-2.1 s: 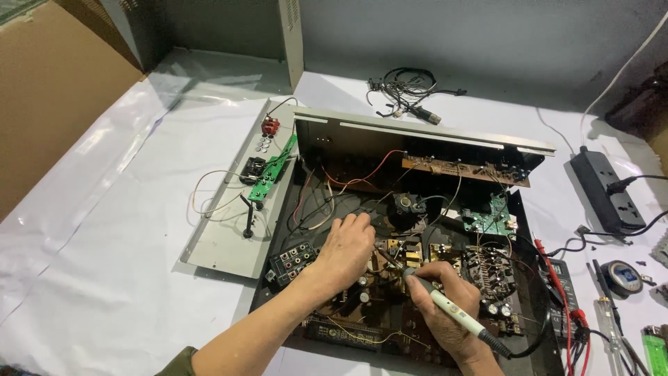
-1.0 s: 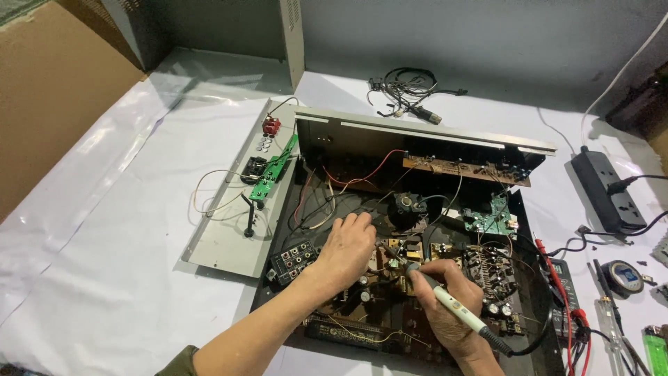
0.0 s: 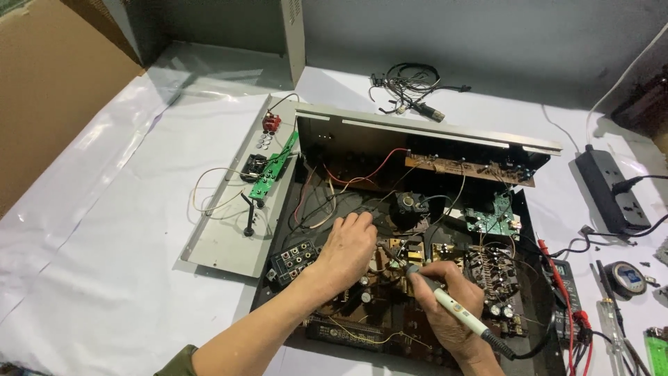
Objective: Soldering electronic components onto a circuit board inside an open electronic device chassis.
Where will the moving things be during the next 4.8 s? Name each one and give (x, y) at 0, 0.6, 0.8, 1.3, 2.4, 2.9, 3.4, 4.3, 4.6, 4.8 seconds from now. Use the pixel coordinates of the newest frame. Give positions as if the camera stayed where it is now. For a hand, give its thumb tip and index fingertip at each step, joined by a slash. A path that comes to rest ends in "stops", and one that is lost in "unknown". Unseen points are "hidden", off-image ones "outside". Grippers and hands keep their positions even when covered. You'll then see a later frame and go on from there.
white and grey soldering iron: (439, 294) (445, 293) (447, 294) (446, 292) (449, 293) (451, 293) (464, 292) (447, 295) stops
right hand: (415, 275)/(421, 273) (421, 276)/(425, 276) (423, 277)/(428, 275) (423, 274)/(429, 273) (426, 274)/(431, 272) (428, 274)/(432, 272) (436, 270)/(440, 270) (423, 274)/(427, 275) (419, 274)/(425, 274) (417, 274)/(423, 273)

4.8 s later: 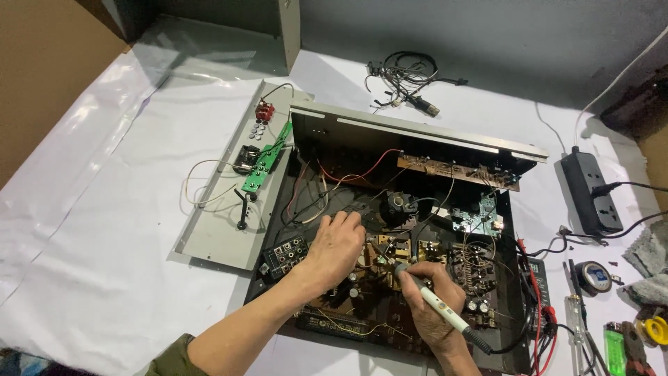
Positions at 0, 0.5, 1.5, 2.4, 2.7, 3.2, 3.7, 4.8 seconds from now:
white and grey soldering iron: (425, 292) (423, 290) (433, 293) (449, 279) (464, 280) (455, 282) (449, 287) (453, 289)
left hand: (338, 240)/(352, 245) (340, 241)/(352, 245) (361, 245)/(361, 240) (374, 272)/(363, 263) (379, 273)/(369, 259) (378, 277)/(366, 269) (379, 293)/(365, 284) (378, 289)/(363, 282)
right hand: (403, 273)/(409, 272) (403, 272)/(410, 273) (414, 274)/(417, 274) (419, 271)/(425, 257) (447, 269)/(444, 269) (435, 270)/(434, 276) (427, 277)/(425, 279) (431, 277)/(430, 278)

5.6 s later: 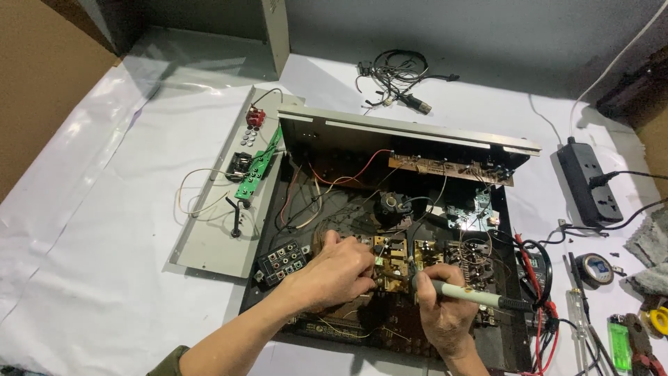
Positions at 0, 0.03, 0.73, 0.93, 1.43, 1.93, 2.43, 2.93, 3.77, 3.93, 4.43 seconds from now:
left hand: (371, 284)/(354, 284) (371, 284)/(354, 284) (374, 290)/(364, 288) (376, 292)/(361, 289) (374, 289)/(363, 292) (376, 293)/(364, 293) stops

